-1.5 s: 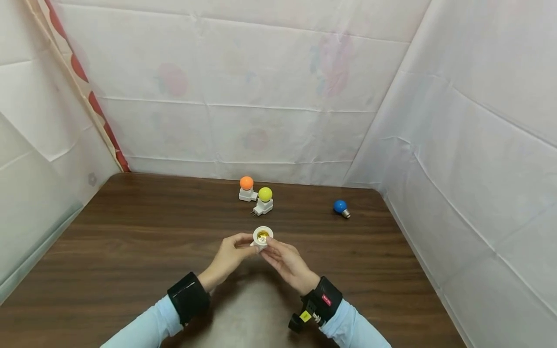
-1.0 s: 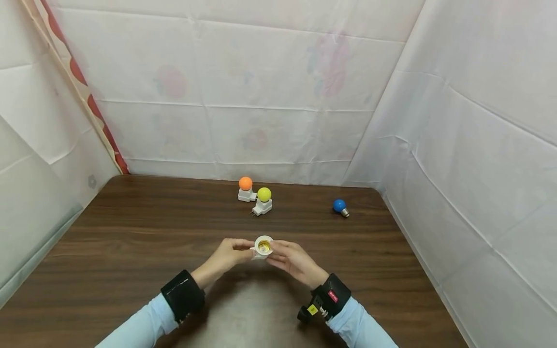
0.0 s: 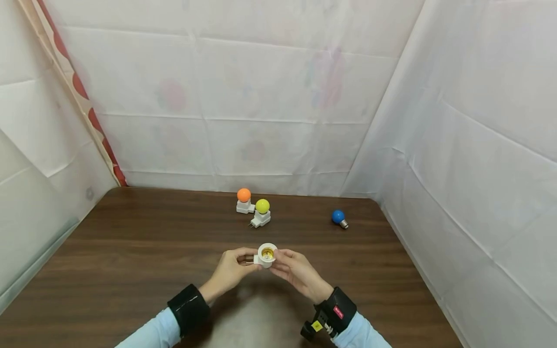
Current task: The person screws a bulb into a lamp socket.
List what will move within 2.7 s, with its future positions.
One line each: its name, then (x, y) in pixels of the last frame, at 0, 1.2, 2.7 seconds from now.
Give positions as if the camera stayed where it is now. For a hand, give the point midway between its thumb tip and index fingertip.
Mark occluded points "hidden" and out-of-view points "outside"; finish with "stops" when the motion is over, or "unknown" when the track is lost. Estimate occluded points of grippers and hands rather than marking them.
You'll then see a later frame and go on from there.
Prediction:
blue light bulb: (339, 217) hidden (272, 224)
left hand: (253, 262) (251, 272) (256, 247)
right hand: (265, 253) (327, 219) (264, 221)

